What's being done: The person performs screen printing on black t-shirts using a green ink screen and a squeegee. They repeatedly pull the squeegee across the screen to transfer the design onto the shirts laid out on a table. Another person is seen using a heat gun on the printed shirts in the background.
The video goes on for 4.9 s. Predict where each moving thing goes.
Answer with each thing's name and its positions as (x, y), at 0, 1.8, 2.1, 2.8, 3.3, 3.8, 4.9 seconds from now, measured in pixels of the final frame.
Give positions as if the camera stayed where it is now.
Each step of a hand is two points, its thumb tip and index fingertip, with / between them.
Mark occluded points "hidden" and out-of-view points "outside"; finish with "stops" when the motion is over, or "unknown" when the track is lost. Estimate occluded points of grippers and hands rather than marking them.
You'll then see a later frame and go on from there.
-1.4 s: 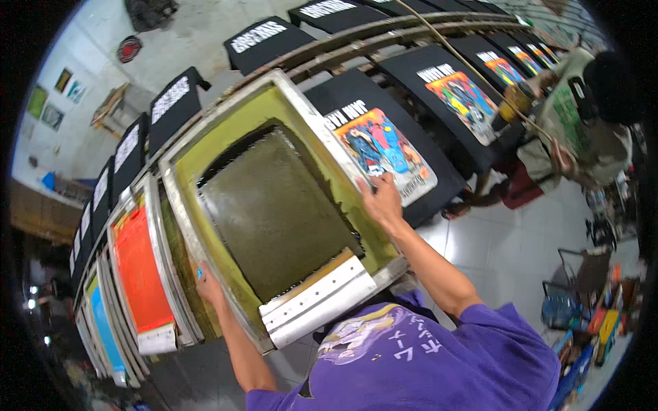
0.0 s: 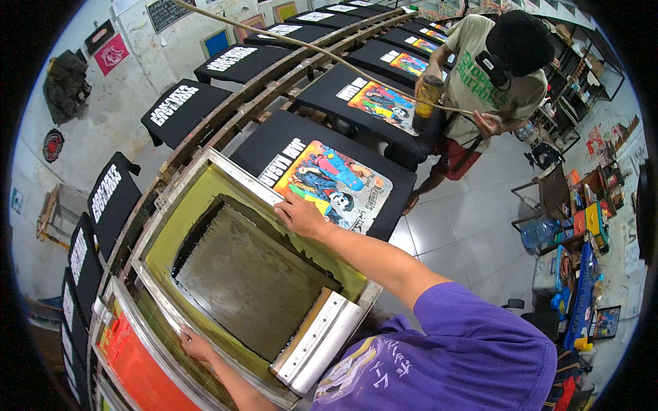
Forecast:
left hand: (181, 323)/(181, 328) (172, 324)/(184, 341) stops

